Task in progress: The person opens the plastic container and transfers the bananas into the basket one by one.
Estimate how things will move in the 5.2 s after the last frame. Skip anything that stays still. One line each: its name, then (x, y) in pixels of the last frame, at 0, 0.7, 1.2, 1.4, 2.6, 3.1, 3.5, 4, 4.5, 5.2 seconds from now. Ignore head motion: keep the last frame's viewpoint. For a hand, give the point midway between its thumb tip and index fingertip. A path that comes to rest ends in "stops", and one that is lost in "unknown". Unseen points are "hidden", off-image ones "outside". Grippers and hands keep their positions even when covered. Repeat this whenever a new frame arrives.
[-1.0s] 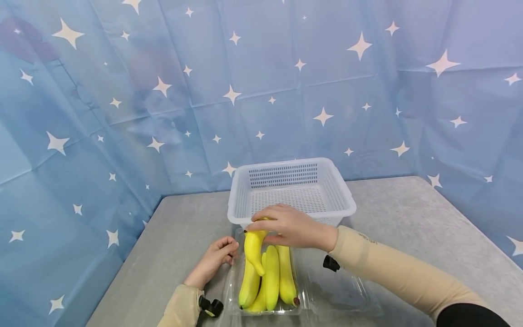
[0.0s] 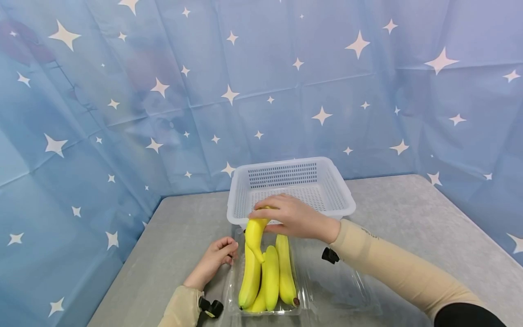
yellow banana: (257, 226) (257, 221) (259, 218) (259, 218) (265, 211) (265, 209) (267, 206) (268, 203) (266, 199) (267, 192)
right hand: (263, 226) (263, 221) (265, 220) (265, 220) (271, 213) (273, 210) (274, 208) (274, 205) (273, 203) (272, 197)

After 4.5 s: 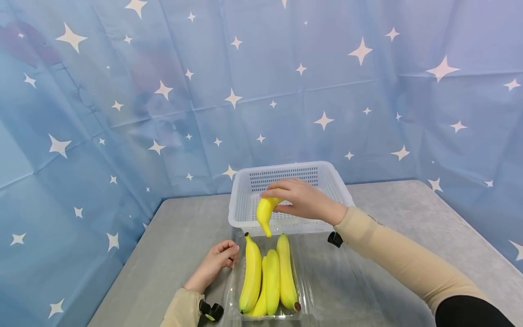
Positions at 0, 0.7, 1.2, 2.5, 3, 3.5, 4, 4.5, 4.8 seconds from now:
yellow banana: (269, 203) (269, 195) (274, 189) (281, 172) (282, 170) (282, 170) (281, 171) (284, 175) (284, 177)
right hand: (275, 206) (275, 200) (278, 194) (285, 175) (285, 174) (285, 175) (284, 175) (286, 179) (286, 182)

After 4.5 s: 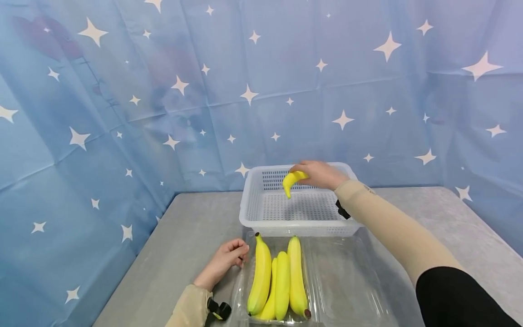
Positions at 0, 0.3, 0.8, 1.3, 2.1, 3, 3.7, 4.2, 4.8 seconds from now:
yellow banana: (298, 175) (297, 178) (302, 182) (308, 192) (315, 203) (313, 206) (317, 207) (317, 209) (323, 211)
right hand: (301, 180) (300, 183) (299, 187) (303, 196) (307, 206) (309, 208) (309, 207) (309, 203) (310, 194)

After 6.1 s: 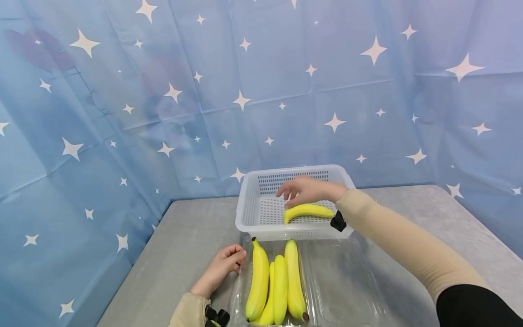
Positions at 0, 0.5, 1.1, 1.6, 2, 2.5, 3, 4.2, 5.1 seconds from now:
yellow banana: (280, 288) (280, 288) (280, 288) (280, 288) (280, 288) (281, 289) (276, 286) (274, 278) (272, 275)
right hand: (287, 204) (282, 224) (278, 255) (278, 284) (281, 297) (283, 304) (279, 293) (279, 283) (276, 279)

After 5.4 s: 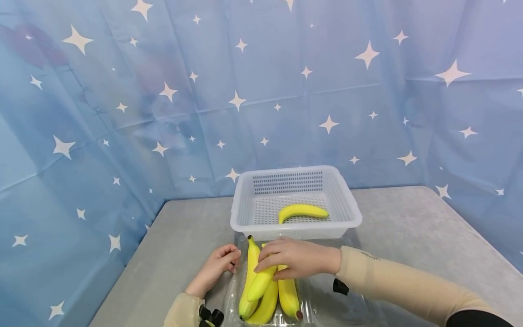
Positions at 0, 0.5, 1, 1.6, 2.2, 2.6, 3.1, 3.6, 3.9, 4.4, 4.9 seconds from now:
yellow banana: (266, 272) (266, 268) (265, 265) (265, 262) (264, 258) (264, 257) (263, 254) (266, 242) (270, 235) (274, 221) (281, 210)
right hand: (271, 276) (271, 271) (271, 269) (269, 265) (268, 262) (267, 263) (267, 258) (271, 246) (275, 239) (279, 225) (284, 216)

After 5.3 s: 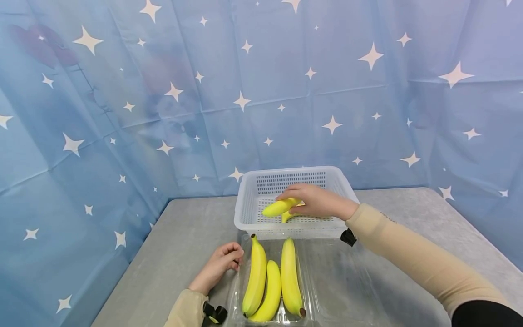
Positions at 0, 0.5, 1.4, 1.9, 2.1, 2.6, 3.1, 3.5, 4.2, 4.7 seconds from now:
yellow banana: (288, 203) (291, 197) (294, 187) (298, 183) (298, 183) (299, 186) (300, 185) (300, 183) (300, 180) (302, 185)
right hand: (290, 208) (293, 203) (297, 191) (300, 187) (300, 187) (301, 189) (302, 188) (301, 186) (302, 181) (306, 186)

